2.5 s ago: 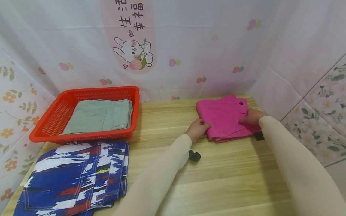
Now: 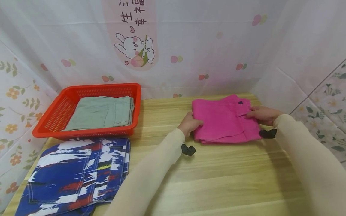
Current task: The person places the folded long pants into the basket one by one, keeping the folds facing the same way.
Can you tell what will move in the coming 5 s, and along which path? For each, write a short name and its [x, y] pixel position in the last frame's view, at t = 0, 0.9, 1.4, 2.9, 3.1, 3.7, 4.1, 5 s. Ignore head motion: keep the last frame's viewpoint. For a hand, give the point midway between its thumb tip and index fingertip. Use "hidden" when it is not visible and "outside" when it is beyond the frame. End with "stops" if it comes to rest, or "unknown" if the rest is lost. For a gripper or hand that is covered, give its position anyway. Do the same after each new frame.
folded pink pants: [223, 120] [214, 120] [208, 121] [193, 121] [191, 121] [181, 120] [172, 117] [156, 112]
left hand: [201, 118] [189, 117] [182, 118] [165, 120] [162, 120] [152, 119] [141, 117] [124, 113]
right hand: [247, 114] [236, 115] [233, 116] [219, 116] [217, 115] [210, 113] [201, 110] [187, 106]

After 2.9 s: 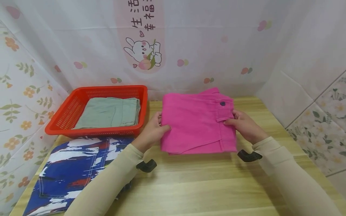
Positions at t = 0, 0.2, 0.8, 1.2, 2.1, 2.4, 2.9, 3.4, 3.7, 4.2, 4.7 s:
folded pink pants: [198, 122] [196, 122] [187, 121] [178, 118] [162, 113] [157, 110] [151, 107] [144, 104] [140, 101] [134, 96] [126, 93]
left hand: [171, 120] [168, 121] [158, 120] [148, 117] [132, 113] [127, 110] [120, 107] [114, 104] [110, 102] [103, 97] [95, 94]
right hand: [224, 118] [222, 118] [215, 115] [207, 112] [192, 107] [188, 105] [181, 103] [175, 99] [171, 96] [166, 92] [158, 90]

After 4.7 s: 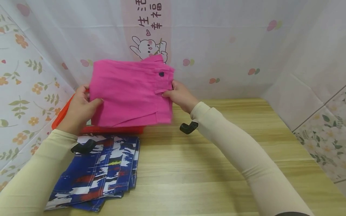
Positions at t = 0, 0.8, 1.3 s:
folded pink pants: [131, 92] [118, 91] [111, 92]
left hand: [101, 93] [88, 90] [82, 90]
right hand: [163, 90] [150, 89] [144, 91]

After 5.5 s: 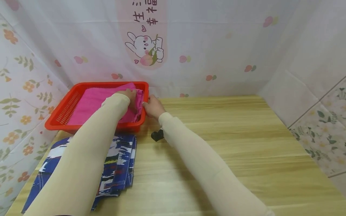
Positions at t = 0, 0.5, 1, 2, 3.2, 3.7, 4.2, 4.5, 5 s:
folded pink pants: [103, 105] [102, 105] [99, 104] [102, 105] [102, 105] [102, 105] [99, 98] [97, 104] [101, 105]

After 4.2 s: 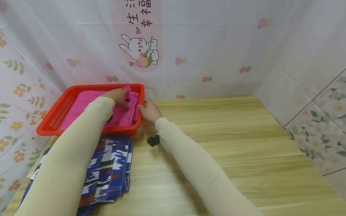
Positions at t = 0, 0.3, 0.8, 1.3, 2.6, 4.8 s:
folded pink pants: [93, 101] [91, 107] [96, 108] [95, 108] hidden [104, 108]

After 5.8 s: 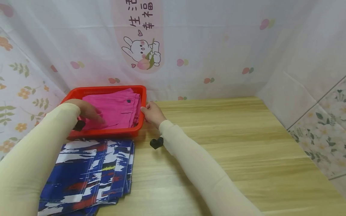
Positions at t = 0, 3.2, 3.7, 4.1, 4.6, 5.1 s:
folded blue, white and red patterned pants: [87, 175] [79, 179] [79, 178] [79, 178] [80, 177] [85, 177]
left hand: [103, 117] [54, 167] [52, 167] unknown
right hand: [144, 109] [114, 155] [117, 156] [114, 156] [116, 155] [124, 149]

